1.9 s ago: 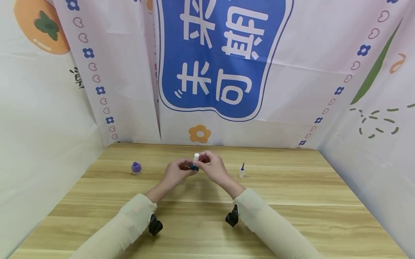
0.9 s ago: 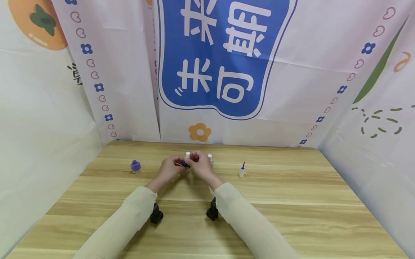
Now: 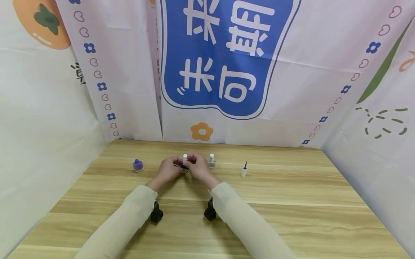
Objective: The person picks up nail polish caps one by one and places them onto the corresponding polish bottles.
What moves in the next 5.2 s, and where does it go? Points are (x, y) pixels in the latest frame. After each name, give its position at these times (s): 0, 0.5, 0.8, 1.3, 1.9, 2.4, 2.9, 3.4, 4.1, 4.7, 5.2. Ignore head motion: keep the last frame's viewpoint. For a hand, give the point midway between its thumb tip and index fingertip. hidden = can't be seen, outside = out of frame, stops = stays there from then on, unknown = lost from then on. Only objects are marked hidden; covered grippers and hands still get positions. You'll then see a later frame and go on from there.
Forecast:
left hand: (180, 166) (179, 167) (179, 167) (179, 166) (174, 157) (166, 149) (155, 146) (141, 145) (132, 156) (134, 161) (134, 166)
right hand: (180, 160) (178, 160) (178, 160) (178, 159) (183, 155) (204, 148) (228, 142) (245, 148) (243, 164) (239, 169) (238, 173)

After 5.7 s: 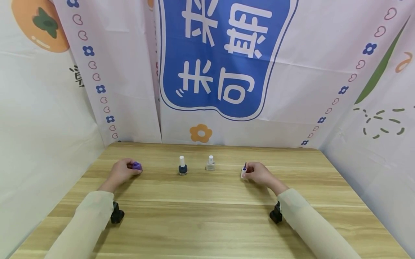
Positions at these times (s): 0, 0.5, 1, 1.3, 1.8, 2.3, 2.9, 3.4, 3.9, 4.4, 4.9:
purple nail polish bottle: (137, 168) (138, 165) (145, 163) (151, 163) (166, 163) (186, 168) (206, 175) (216, 176) (221, 178) stops
white cap with purple brush: (244, 173) (247, 171) (251, 168) (253, 168) (257, 165) (256, 163) (252, 164) (249, 165) (246, 167) (242, 169) (240, 170)
left hand: (133, 168) (135, 165) (142, 163) (148, 163) (163, 164) (183, 169) (202, 177) (212, 179) (216, 180) stops
right hand: (238, 174) (241, 173) (244, 171) (246, 170) (249, 168) (248, 166) (244, 166) (240, 168) (236, 170) (233, 172) (231, 172)

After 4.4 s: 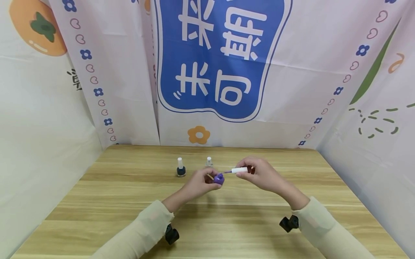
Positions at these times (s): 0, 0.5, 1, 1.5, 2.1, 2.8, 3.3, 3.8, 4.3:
white cap with purple brush: (239, 170) (237, 170) (232, 169) (227, 171) stops
right hand: (230, 172) (228, 173) (222, 171) (218, 174) (218, 176) (218, 175) (219, 172) (220, 173) (219, 169)

